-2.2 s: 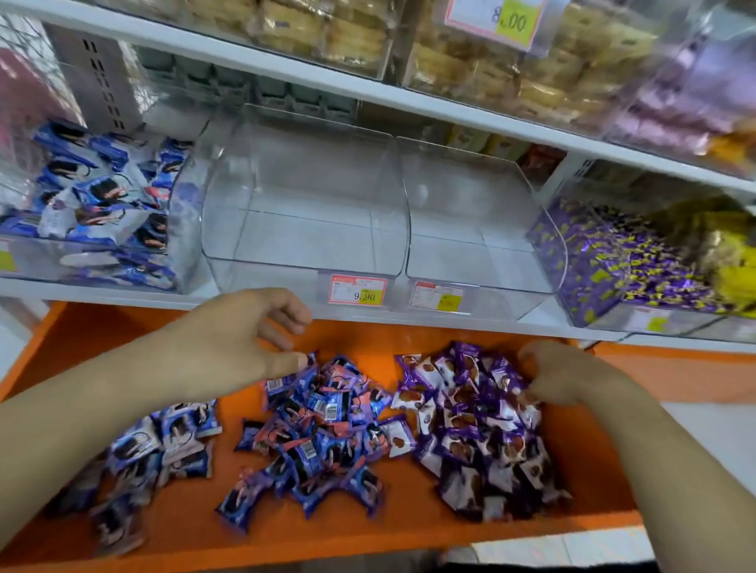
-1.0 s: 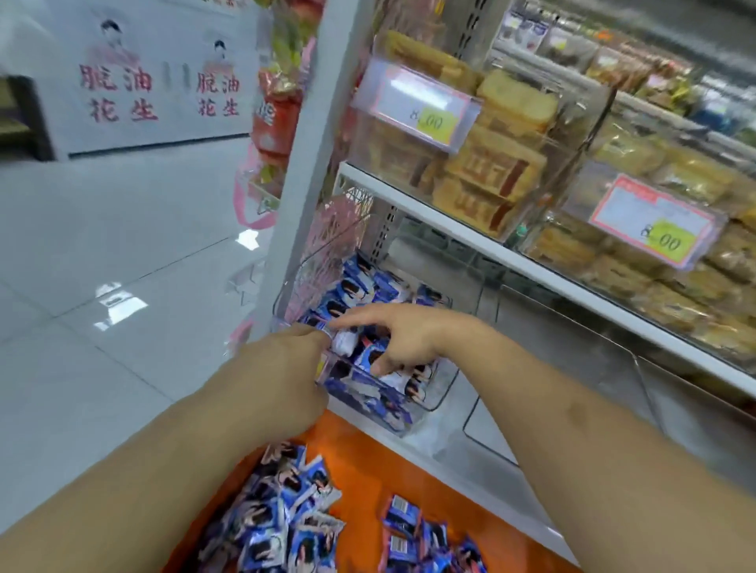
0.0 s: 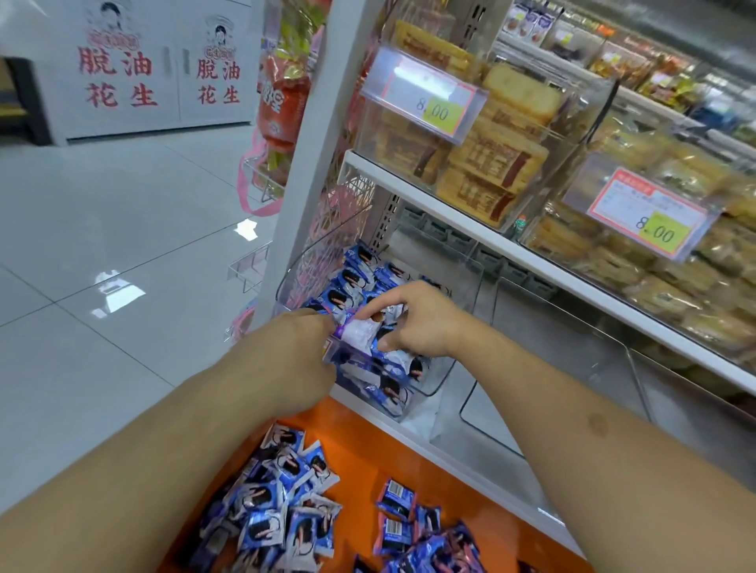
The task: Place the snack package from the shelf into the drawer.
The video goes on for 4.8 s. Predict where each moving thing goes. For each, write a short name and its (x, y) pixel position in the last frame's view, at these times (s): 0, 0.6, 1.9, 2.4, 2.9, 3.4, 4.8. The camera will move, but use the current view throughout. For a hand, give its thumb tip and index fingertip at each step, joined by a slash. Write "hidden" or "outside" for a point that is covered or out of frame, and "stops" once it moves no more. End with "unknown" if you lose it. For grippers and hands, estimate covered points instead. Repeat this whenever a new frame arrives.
purple and white snack packet: (358, 333) (445, 348) (503, 494) hidden hidden hidden hidden
large handful of blue snack packets: hidden hidden hidden hidden hidden (387, 277) (401, 240)
left hand: (332, 361)/(334, 324) (465, 366)/(459, 335) (502, 531)/(510, 488) outside/(602, 535) (435, 415)/(450, 365) (336, 365)/(350, 329) (341, 357)/(348, 328)
right hand: (380, 344)/(360, 316) (470, 389)/(469, 330) (538, 504)/(504, 483) outside (573, 554)/(568, 514) (377, 303)/(393, 254) (371, 260)/(397, 256)

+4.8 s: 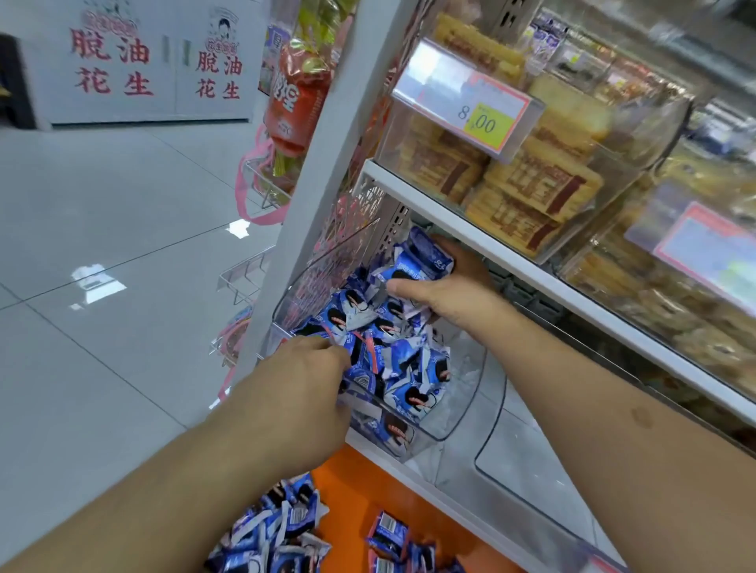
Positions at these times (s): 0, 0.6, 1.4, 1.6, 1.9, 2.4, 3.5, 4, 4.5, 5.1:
large handful of blue snack packets: (416, 261) (440, 401) outside hidden hidden hidden hidden hidden hidden hidden
blue and white snack packet: hidden hidden hidden hidden (409, 384) (420, 358) hidden hidden hidden hidden
pair of blue and pink snack packets: hidden hidden hidden hidden hidden hidden (385, 342) (389, 333) (443, 446) outside
left hand: (345, 393)/(353, 359) (301, 380)/(367, 323) (293, 400)/(351, 336) (292, 402)/(349, 342) (293, 400)/(348, 337) (309, 406)/(349, 342) (286, 392)/(341, 335) (293, 391)/(342, 334) (327, 395)/(362, 347) (449, 532)/(489, 503)
right hand: (382, 282)/(408, 277) (422, 420)/(408, 375) (302, 529)/(295, 481) (408, 406)/(386, 374) (419, 407)/(385, 349) (422, 373)/(408, 350) (386, 341)/(380, 312) (389, 359)/(381, 324) (453, 470)/(458, 408) outside

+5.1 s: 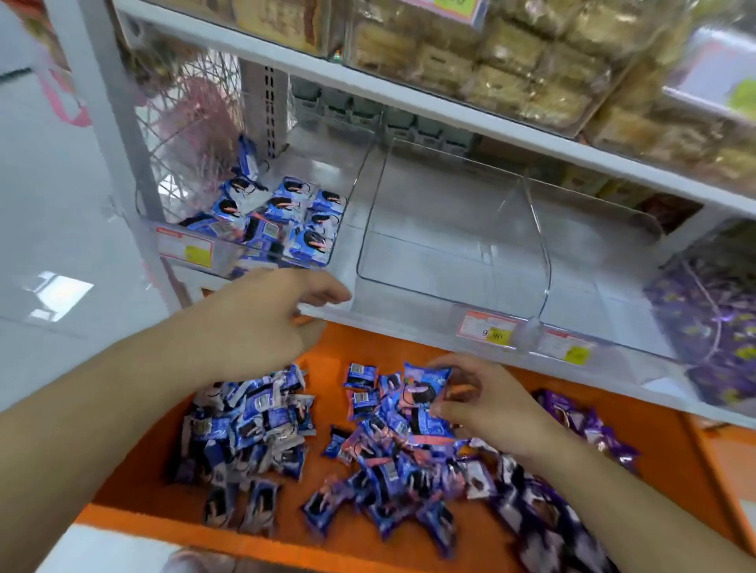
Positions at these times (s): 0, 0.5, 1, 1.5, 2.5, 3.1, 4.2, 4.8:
small bunch of blue and white snack packets: hidden hidden (201, 161) (238, 189) (396, 320) (316, 411) hidden hidden
left hand: (322, 317)/(353, 289) (225, 258)/(250, 218) (193, 262)/(227, 220) (195, 254)/(227, 210) (196, 262)/(233, 223) (195, 265)/(233, 232) (199, 262)/(229, 215) (198, 259)/(227, 214)
right hand: (432, 410)/(423, 369) (425, 404)/(410, 372) (259, 189)/(238, 165) (229, 221)/(236, 183) (381, 358)/(379, 331) (308, 444)/(294, 392) (223, 221)/(235, 153) (247, 224)/(244, 186)

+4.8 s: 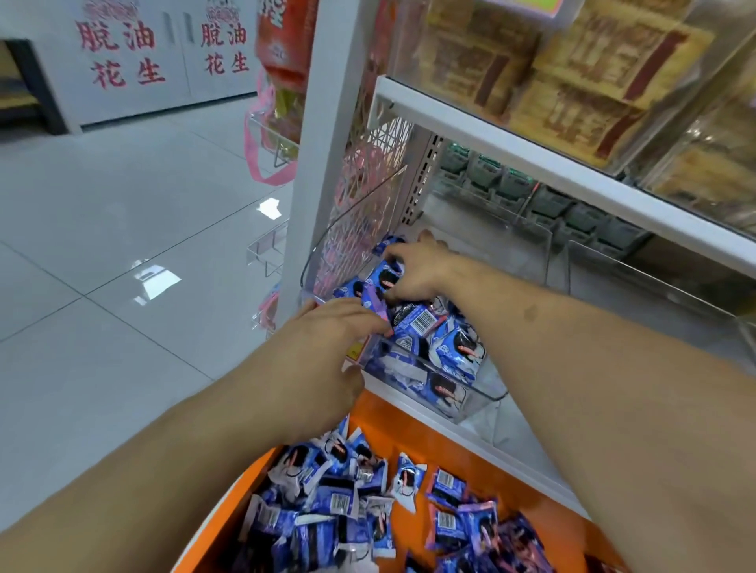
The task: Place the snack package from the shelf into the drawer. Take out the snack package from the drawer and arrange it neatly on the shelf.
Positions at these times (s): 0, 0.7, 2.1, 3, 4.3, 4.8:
handful of blue and white snack packets: (385, 272) (431, 224) outside (344, 506) stops
pile of blue and pink snack packets: (478, 534) (478, 534) (478, 534) (478, 534) outside outside
left hand: (357, 357)/(400, 309) (361, 351)/(399, 304) outside outside outside outside
right hand: (384, 299)/(386, 255) (419, 247)/(438, 205) outside outside outside outside

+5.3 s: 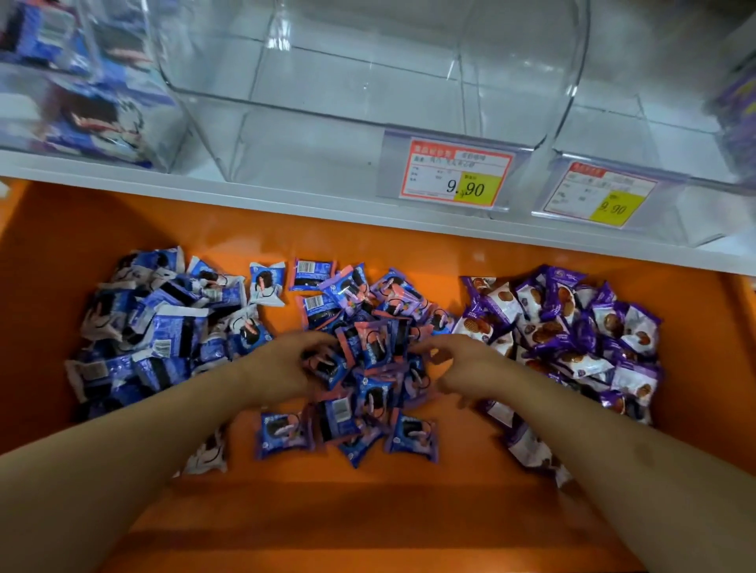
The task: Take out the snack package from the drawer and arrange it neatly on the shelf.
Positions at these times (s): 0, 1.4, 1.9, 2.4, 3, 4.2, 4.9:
pile of blue and pink snack packets: (366, 360) (359, 356) (366, 356) (362, 359) (370, 360) (328, 394) (328, 394)
small bunch of blue and pink snack packets: (45, 30) (45, 30) (45, 30) (45, 30) (45, 30) (45, 30) outside
left hand: (321, 392)/(336, 342) (271, 369)/(301, 340) (340, 367)/(333, 326) (273, 445)/(281, 417) (331, 364)/(342, 337) outside outside
right hand: (443, 384)/(415, 349) (417, 348)/(427, 311) (428, 350)/(429, 325) (427, 440)/(429, 415) (421, 371)/(418, 346) outside outside

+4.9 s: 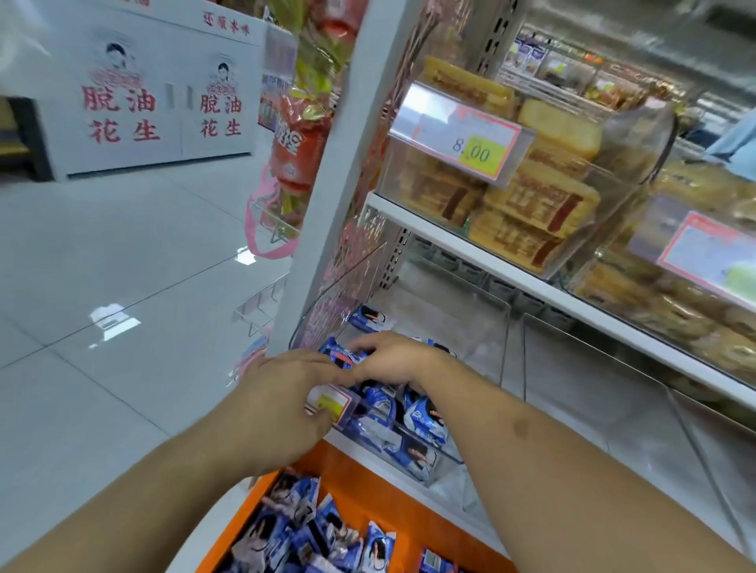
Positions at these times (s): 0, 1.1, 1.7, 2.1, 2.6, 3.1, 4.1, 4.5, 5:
small bunch of blue and pink snack packets: (348, 358) (444, 430) outside outside (482, 493) outside hidden hidden hidden
pair of blue and white snack packets: hidden (533, 386) outside outside outside outside outside hidden hidden
left hand: (329, 399)/(364, 361) (486, 422)/(475, 379) outside outside/(591, 556) (489, 506)/(503, 452) outside (482, 492)/(496, 445) (389, 437)/(392, 387) (379, 430)/(391, 382)
right hand: (338, 379)/(348, 345) (455, 411)/(465, 374) outside outside outside outside outside (415, 360)/(406, 313) (379, 361)/(383, 348)

